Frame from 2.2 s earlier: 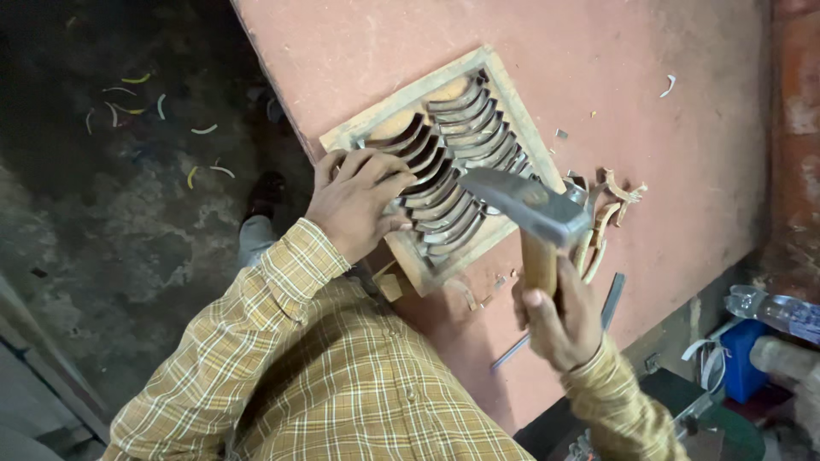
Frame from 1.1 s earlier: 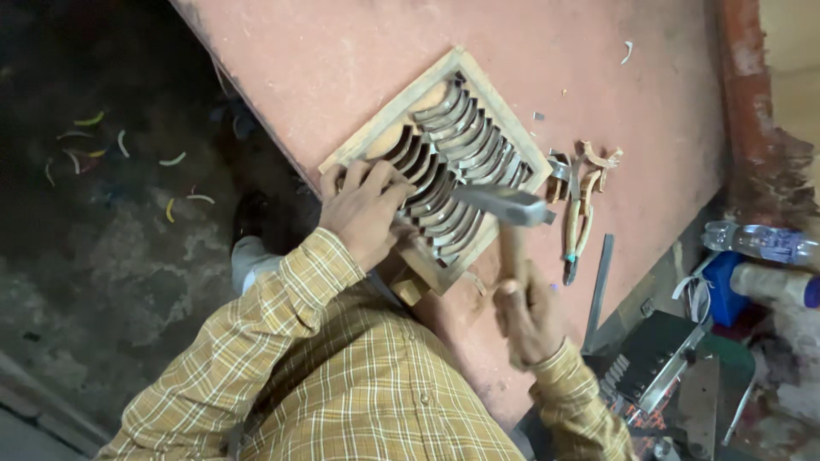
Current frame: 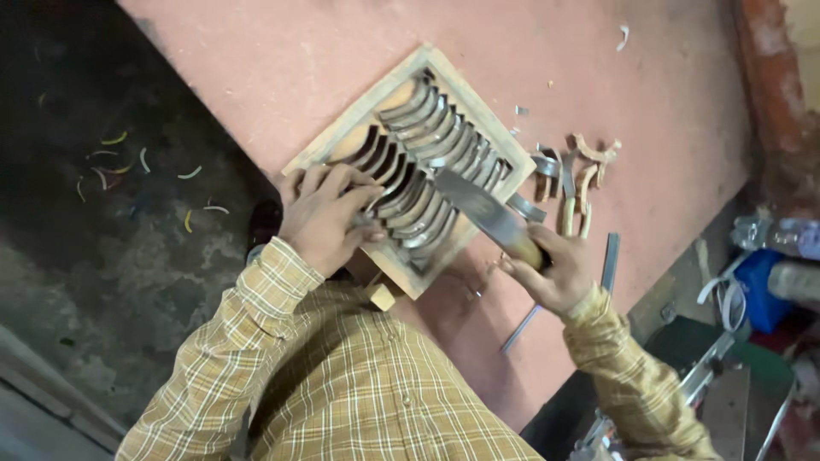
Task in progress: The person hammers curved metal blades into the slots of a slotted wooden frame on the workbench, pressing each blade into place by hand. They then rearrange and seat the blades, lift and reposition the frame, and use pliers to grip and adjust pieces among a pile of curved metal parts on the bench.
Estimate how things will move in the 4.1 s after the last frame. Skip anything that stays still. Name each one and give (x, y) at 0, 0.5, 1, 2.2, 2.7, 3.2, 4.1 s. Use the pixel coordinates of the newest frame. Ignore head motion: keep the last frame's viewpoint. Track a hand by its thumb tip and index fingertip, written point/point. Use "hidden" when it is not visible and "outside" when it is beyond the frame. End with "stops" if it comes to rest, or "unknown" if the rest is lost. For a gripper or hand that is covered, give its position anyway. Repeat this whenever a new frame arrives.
hammer with wooden handle: (502, 228) (596, 432) outside outside (587, 443) (562, 386) (661, 376)
wooden frame with curved blades: (413, 170) (417, 164) (407, 149) (406, 156) stops
long flat steel bar: (610, 271) (610, 271) (610, 271) (608, 273) (709, 239) (379, 160) (471, 116)
left hand: (377, 233)/(376, 194) (418, 288)/(417, 211) (392, 262)/(397, 188) (622, 344)/(634, 341) (749, 294)/(792, 237) (371, 150)/(399, 138) (505, 142)/(474, 119)
right hand: (501, 263)/(517, 245) (557, 387)/(558, 398) (549, 405)/(545, 419) (560, 441)/(556, 452) (555, 402)/(554, 409) (525, 342)/(531, 352) (603, 355)/(596, 348)

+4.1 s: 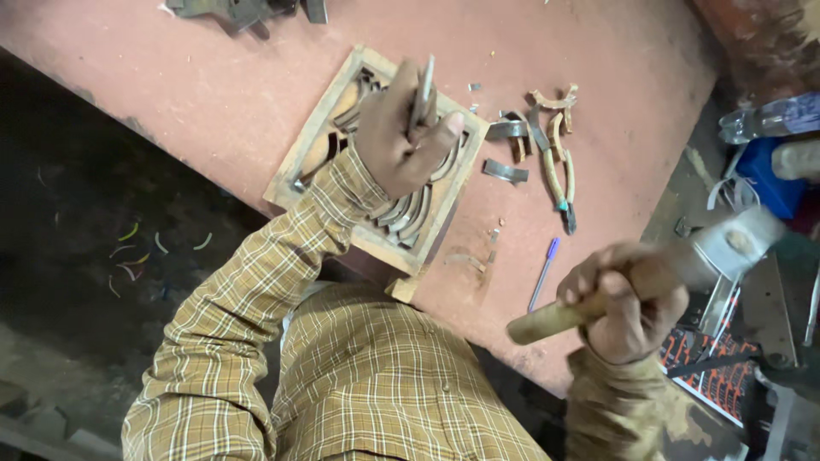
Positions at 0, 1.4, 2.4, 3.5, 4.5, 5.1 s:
hammer with wooden handle: (660, 275) (572, 92) (515, 117) (552, 87) (611, 137) (569, 86)
long flat steel bar: (420, 105) (413, 164) (423, 126) (444, 120) (426, 170) (449, 133)
left hand: (455, 117)/(423, 107) (446, 159)/(417, 166) (449, 117)/(437, 113) (473, 105)/(458, 95) (466, 168)/(455, 179) (481, 119)/(480, 93)
right hand: (604, 274)/(598, 271) (555, 138)/(541, 60) (542, 163)/(552, 113) (583, 121)/(601, 85) (557, 172)/(585, 145) (568, 134)/(585, 68)

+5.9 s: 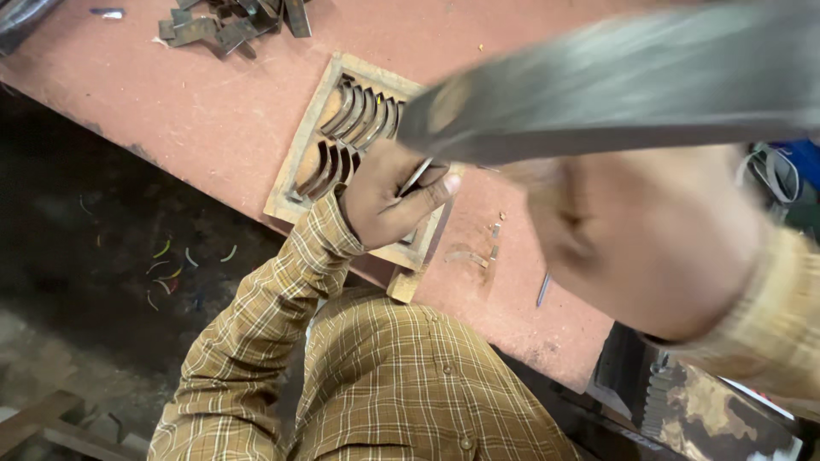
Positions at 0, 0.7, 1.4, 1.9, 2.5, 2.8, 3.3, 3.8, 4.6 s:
hammer with wooden handle: (564, 141) (550, 132) (553, 120) (606, 88) (522, 74) (517, 84) (596, 123) (569, 82) (551, 127)
long flat steel bar: (414, 178) (407, 155) (419, 109) (411, 119) (422, 122) (423, 124) (417, 160) (418, 160) (444, 134)
left hand: (451, 184)/(436, 183) (445, 141)/(446, 121) (458, 97)/(432, 108) (447, 95)/(420, 116) (452, 99)/(432, 105) (450, 104)/(436, 99) (454, 165)/(423, 171) (455, 170)/(423, 174) (476, 138)/(471, 125)
right hand: (552, 192)/(565, 174) (547, 167)/(540, 126) (564, 181)/(566, 99) (590, 136)/(605, 34) (527, 104)/(545, 53) (565, 126)/(573, 97) (602, 181)/(600, 128) (511, 153)/(522, 74) (583, 198)/(591, 136)

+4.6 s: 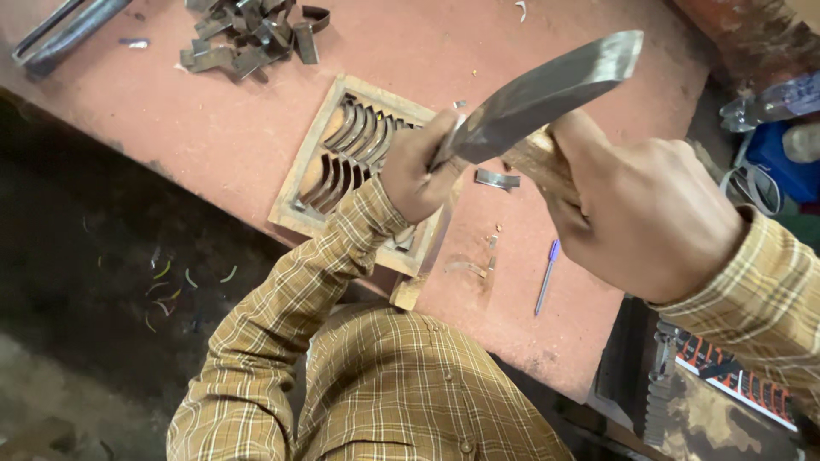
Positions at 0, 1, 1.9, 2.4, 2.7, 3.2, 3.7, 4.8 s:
hammer with wooden handle: (541, 138) (552, 120) (527, 165) (561, 154) (514, 177) (535, 117) (570, 132) (594, 55)
long flat steel bar: (443, 147) (443, 148) (432, 191) (417, 205) (419, 179) (434, 151) (435, 146) (461, 133)
left hand: (472, 151)/(468, 139) (461, 146)/(453, 143) (452, 186)/(466, 156) (453, 199)/(433, 203) (445, 165)/(439, 162) (461, 138)/(469, 112) (459, 139)/(445, 141) (484, 120)/(470, 120)
right hand: (572, 202)/(577, 145) (576, 177)/(589, 129) (536, 189)/(553, 173) (574, 207)/(593, 185) (553, 216)/(557, 181) (540, 162)/(537, 96) (588, 184)/(582, 109) (533, 116)/(567, 78)

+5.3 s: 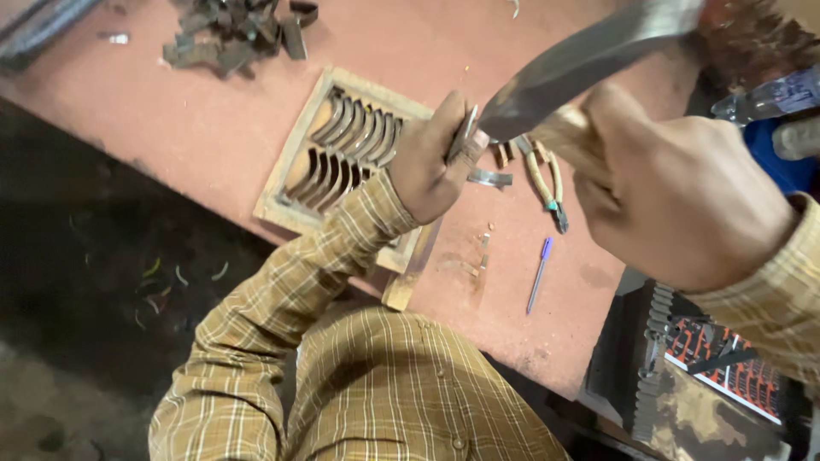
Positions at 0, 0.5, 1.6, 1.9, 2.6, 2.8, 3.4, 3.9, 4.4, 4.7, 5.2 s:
hammer with wooden handle: (574, 122) (554, 152) (494, 158) (528, 142) (512, 122) (552, 131) (561, 152) (551, 130) (644, 36) (591, 75) (590, 155)
long flat steel bar: (461, 136) (428, 169) (410, 185) (406, 137) (427, 132) (413, 160) (422, 127) (432, 124) (459, 126) (461, 125) (447, 167)
left hand: (481, 134)/(464, 131) (462, 174)/(489, 129) (453, 187)/(446, 176) (443, 122)/(416, 131) (458, 124)/(439, 120) (447, 161)/(443, 148) (449, 111)/(425, 124) (462, 116)/(437, 121) (481, 117)/(458, 118) (479, 117)/(461, 116) (484, 182)/(468, 176)
right hand: (597, 178)/(597, 120) (566, 216)/(561, 133) (529, 191)/(525, 138) (561, 191)/(569, 140) (551, 174)/(558, 120) (547, 172)/(555, 97) (559, 194)/(576, 139) (570, 164)/(587, 129) (570, 63)/(611, 22) (577, 129)/(594, 66) (597, 202)/(608, 159)

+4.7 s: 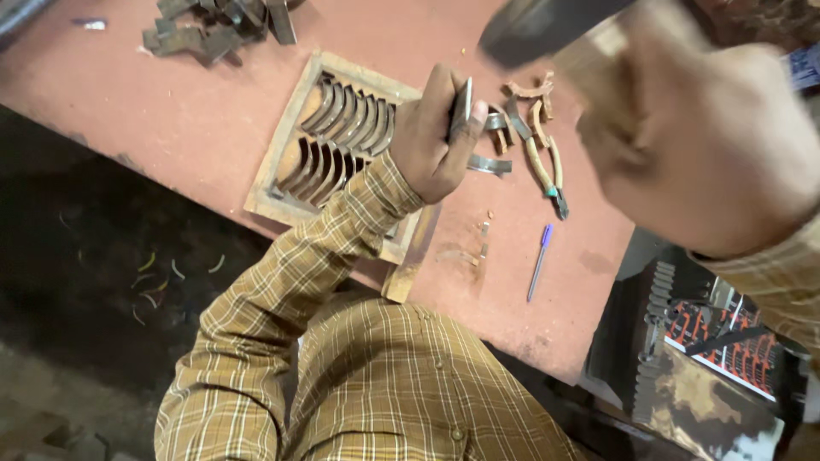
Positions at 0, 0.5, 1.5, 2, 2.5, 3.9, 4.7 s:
hammer with wooden handle: (600, 58) (596, 142) (563, 123) (613, 111) (526, 113) (518, 167) (516, 136)
long flat steel bar: (460, 113) (447, 158) (420, 171) (429, 128) (441, 134) (414, 177) (431, 147)
left hand: (479, 104)/(460, 103) (485, 172)/(468, 166) (459, 171)/(434, 174) (463, 109)/(450, 108) (474, 118)/(458, 109) (449, 170)/(425, 178) (461, 135)/(453, 126)
right hand: (584, 116)/(603, 48) (603, 191)/(615, 146) (572, 173)/(575, 119) (563, 137)/(566, 74) (550, 144)/(564, 118) (560, 209)/(567, 170) (542, 178)/(554, 148)

